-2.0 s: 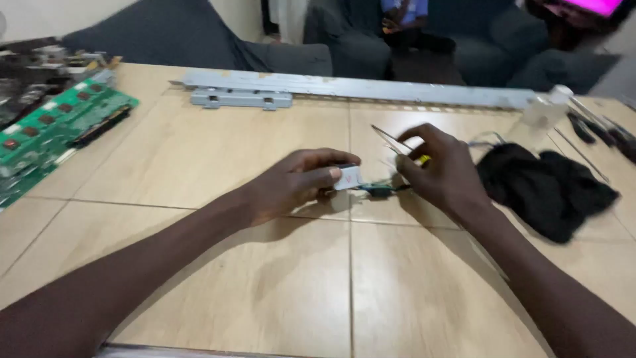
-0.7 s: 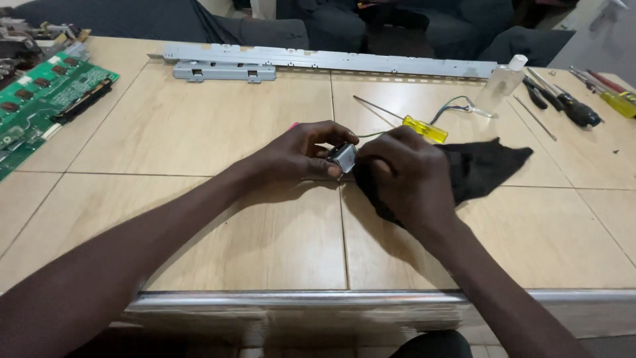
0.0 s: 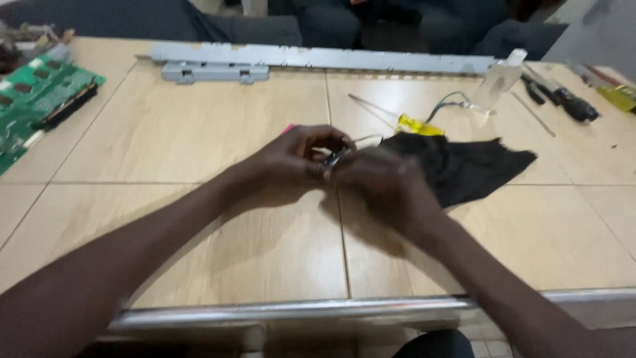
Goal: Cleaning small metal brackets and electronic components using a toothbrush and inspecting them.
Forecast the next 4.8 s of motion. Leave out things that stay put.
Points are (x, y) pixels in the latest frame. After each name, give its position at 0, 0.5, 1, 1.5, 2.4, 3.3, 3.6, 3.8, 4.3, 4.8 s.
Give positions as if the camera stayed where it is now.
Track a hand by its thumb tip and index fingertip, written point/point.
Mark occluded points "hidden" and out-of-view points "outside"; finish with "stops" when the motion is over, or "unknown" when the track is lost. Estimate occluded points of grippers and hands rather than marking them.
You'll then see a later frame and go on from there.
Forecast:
metal power socket with attached wires: (334, 158) (341, 162) (338, 161) (354, 170) (356, 165) (359, 170) (361, 164) (363, 173) (365, 163) (365, 164)
black cloth: (452, 169) (466, 165) (463, 162) (478, 162) (474, 163) (471, 168) (485, 174) (486, 173) (476, 173) (478, 173)
left hand: (346, 181)/(359, 149) (345, 174)/(356, 148) (348, 178)/(359, 148) (355, 192)/(359, 150) (368, 182)/(364, 148) (367, 193)/(366, 161) (371, 192)/(372, 170) (369, 194)/(374, 179) (371, 191)/(376, 166) (375, 190)/(374, 172)
right hand: (339, 183)/(324, 181) (353, 179)/(349, 152) (342, 188)/(336, 185) (381, 152)/(373, 143) (382, 160)/(375, 147) (387, 156)/(380, 147) (389, 157)/(386, 146) (382, 175)/(377, 170) (384, 169)/(384, 164) (377, 164)/(378, 159)

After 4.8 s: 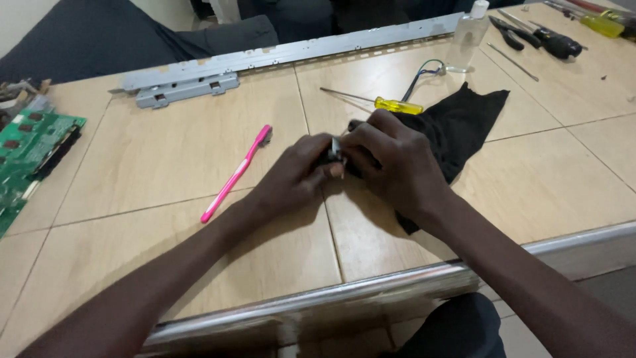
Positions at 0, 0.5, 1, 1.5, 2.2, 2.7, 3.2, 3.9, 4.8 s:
metal power socket with attached wires: (334, 150) (336, 143) (333, 141) (327, 152) (328, 161) (311, 170) (313, 170) (313, 155) (324, 158)
black cloth: (444, 137) (451, 131) (448, 140) (426, 137) (452, 169) stops
yellow-handled screwdriver: (380, 102) (380, 102) (380, 102) (380, 102) (390, 101) (602, 80) (571, 108) (539, 101) (539, 101)
left hand: (348, 174)/(346, 156) (345, 166)/(351, 156) (340, 159)/(348, 154) (333, 138)/(348, 131) (329, 146)/(340, 162) (316, 148)/(330, 167) (319, 190)/(320, 164) (315, 165)/(332, 148) (332, 172)/(329, 157)
right hand: (345, 148)/(345, 142) (360, 147)/(359, 137) (360, 162)/(357, 158) (390, 143)/(394, 134) (402, 112)/(407, 110) (590, 101)/(607, 84) (564, 115)/(586, 126) (525, 124)/(521, 118) (507, 115)/(501, 114)

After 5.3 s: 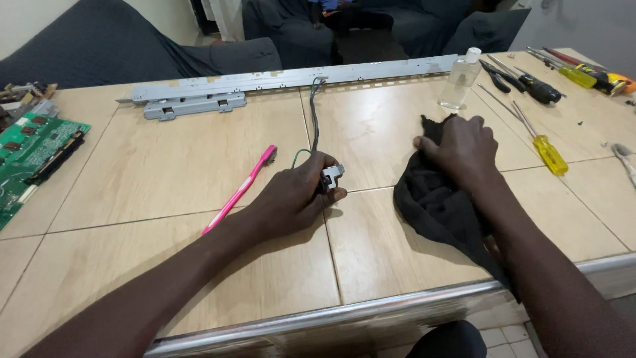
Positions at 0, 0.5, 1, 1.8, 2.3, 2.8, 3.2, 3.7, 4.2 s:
metal power socket with attached wires: (331, 177) (333, 177) (332, 178) (330, 177) (337, 177) (343, 181) (340, 183) (345, 188) (352, 195)
black cloth: (440, 197) (447, 187) (438, 189) (430, 185) (421, 193) (431, 191) (432, 192) (434, 190) (413, 211)
left hand: (342, 195)/(336, 172) (337, 190)/(334, 176) (341, 192)/(335, 174) (337, 205)/(336, 179) (343, 195)/(336, 170) (336, 203)/(337, 169) (336, 202)/(337, 178) (337, 202)/(342, 177) (350, 211)/(356, 186)
right hand: (416, 137)/(450, 142) (514, 138)/(521, 128) (433, 155)/(437, 154) (343, 177)/(333, 160) (382, 185)/(370, 172) (359, 204)/(357, 199) (344, 177)/(347, 169) (352, 185)/(354, 175) (384, 174)/(385, 176)

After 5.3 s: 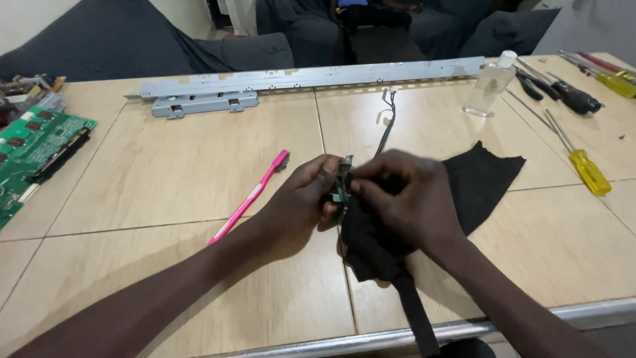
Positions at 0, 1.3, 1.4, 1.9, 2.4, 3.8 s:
metal power socket with attached wires: (342, 185) (354, 191) (349, 188) (333, 177) (342, 178) (330, 159)
black cloth: (437, 209) (454, 200) (415, 199) (482, 203) (468, 207) (494, 197)
left hand: (335, 161)/(353, 178) (354, 174)/(368, 193) (346, 171)/(365, 189) (337, 165)/(343, 163) (344, 166)/(356, 167) (322, 152)/(334, 147)
right hand: (356, 182)/(353, 169) (369, 162)/(364, 164) (412, 129)/(400, 130) (391, 175)/(388, 160) (366, 195)/(361, 191) (400, 183)/(398, 172)

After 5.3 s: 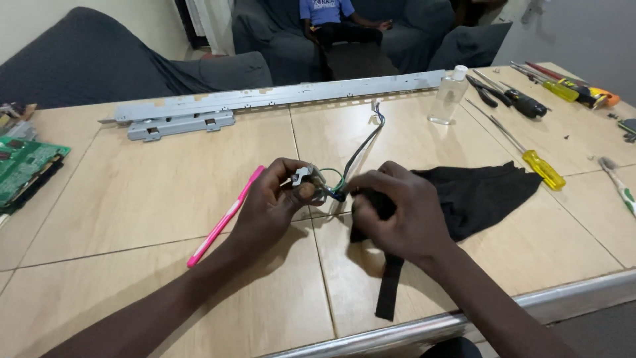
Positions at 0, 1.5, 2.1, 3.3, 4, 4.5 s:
metal power socket with attached wires: (308, 180) (303, 188) (299, 205) (305, 196) stops
black cloth: (457, 204) (445, 204) (450, 206) (447, 211) (452, 213) (460, 219)
left hand: (316, 187)/(317, 172) (305, 173)/(304, 174) (329, 216)/(321, 201) (331, 206)/(327, 194) (331, 198)/(328, 187) (332, 196)/(330, 190)
right hand: (352, 200)/(347, 186) (336, 210)/(340, 209) (358, 197)/(364, 218) (368, 217)/(336, 200) (342, 214)/(348, 198) (363, 224)/(369, 216)

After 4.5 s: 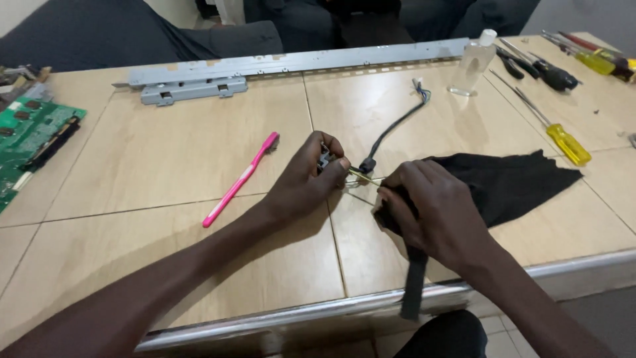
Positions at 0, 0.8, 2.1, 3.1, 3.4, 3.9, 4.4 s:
metal power socket with attached wires: (326, 160) (325, 162) (305, 168) (319, 173) (317, 172) (316, 171) (309, 157)
black cloth: (482, 191) (516, 200) (546, 213) (498, 181) (507, 167) (522, 158) (534, 161)
left hand: (350, 164)/(348, 159) (342, 166)/(338, 164) (314, 191)/(318, 166) (332, 189)/(331, 154) (330, 188)/(335, 174) (332, 188)/(335, 172) (320, 171)/(319, 156)
right hand: (380, 193)/(386, 186) (439, 195)/(444, 217) (457, 181)/(454, 174) (368, 136)/(361, 130) (386, 126)/(377, 123) (425, 98)/(420, 99) (424, 97)/(424, 89)

